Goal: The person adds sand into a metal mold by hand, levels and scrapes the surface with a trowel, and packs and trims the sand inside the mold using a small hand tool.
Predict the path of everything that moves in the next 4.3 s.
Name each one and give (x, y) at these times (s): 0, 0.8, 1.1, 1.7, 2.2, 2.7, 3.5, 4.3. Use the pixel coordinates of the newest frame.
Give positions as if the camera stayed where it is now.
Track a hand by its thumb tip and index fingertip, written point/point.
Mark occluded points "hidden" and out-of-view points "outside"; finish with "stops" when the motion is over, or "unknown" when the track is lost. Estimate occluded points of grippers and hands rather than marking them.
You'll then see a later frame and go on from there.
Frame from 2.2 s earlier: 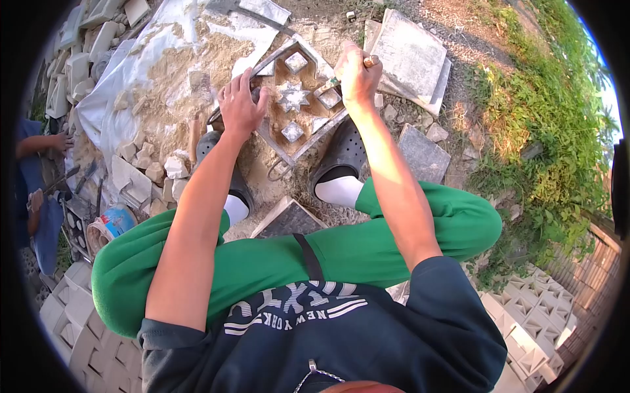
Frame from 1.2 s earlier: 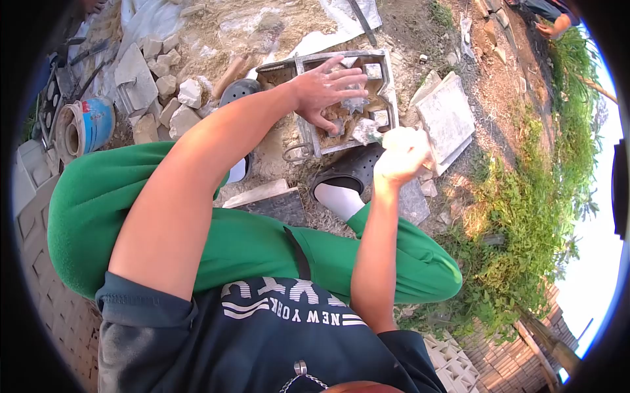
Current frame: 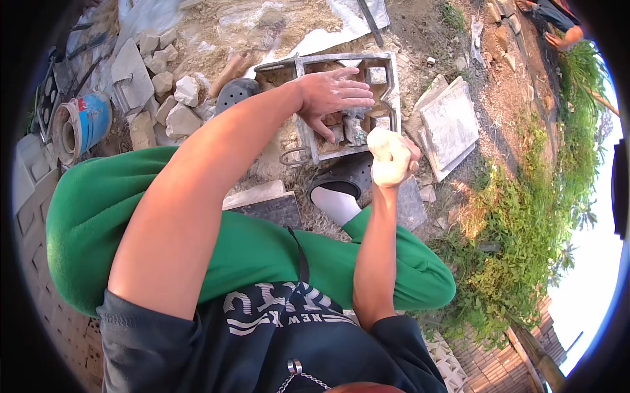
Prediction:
small scraper tool with green neck and wooden handle: (366, 140) (370, 150) (361, 152) (347, 157) (347, 167) (352, 161) (341, 156) (349, 157)
left hand: (333, 138)/(372, 100) (348, 107)/(362, 75) (339, 74)/(333, 50) stops
right hand: (394, 142)/(387, 158) (400, 154)/(390, 168) (393, 150)/(375, 160) (392, 149)/(376, 172) (371, 181)/(370, 191) (369, 156)/(368, 170) (355, 158)/(352, 171) (369, 168)/(360, 171)

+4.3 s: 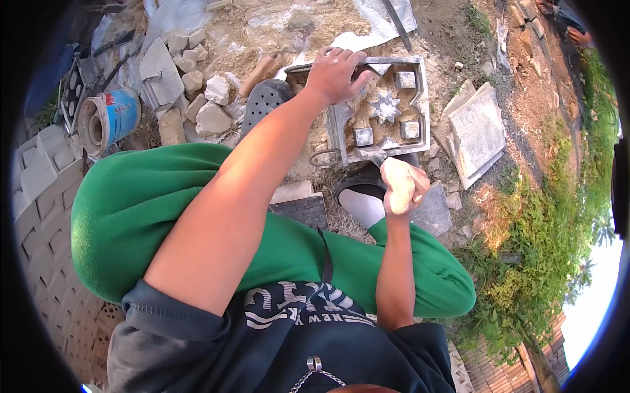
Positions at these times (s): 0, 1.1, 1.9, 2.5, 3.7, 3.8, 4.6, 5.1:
small scraper tool with green neck and wooden handle: (378, 161) (367, 166) (359, 146) (375, 134) (396, 125) (398, 130) (392, 127) (398, 133)
right hand: (398, 172)/(389, 175) (385, 181)/(381, 186) (365, 170)/(367, 178) (406, 148)/(388, 158) (403, 113)/(395, 135) (414, 124)/(408, 146) (415, 101)/(405, 126) (426, 103)/(412, 127)

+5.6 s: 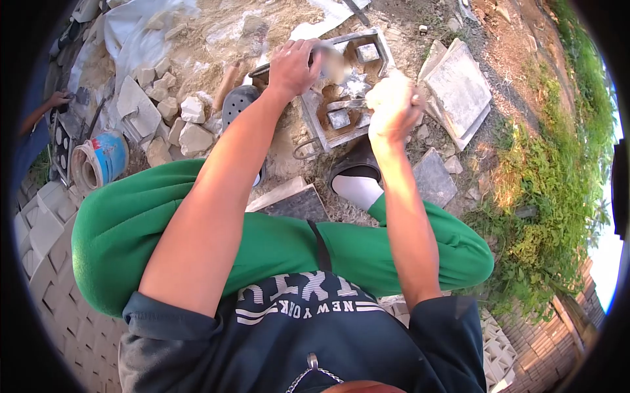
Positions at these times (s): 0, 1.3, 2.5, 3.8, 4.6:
small scraper tool with green neck and wooden handle: (362, 102) (382, 111) (330, 90) (327, 67) (314, 70)
left hand: (322, 53)/(317, 40) (322, 55)/(317, 42) (290, 37)/(295, 42) (289, 31)/(299, 39) (291, 32)/(293, 39)
right hand: (401, 72)/(388, 97) (433, 89)/(420, 119) (355, 57)/(359, 90) (372, 24)/(364, 56) (305, 44)/(305, 76)

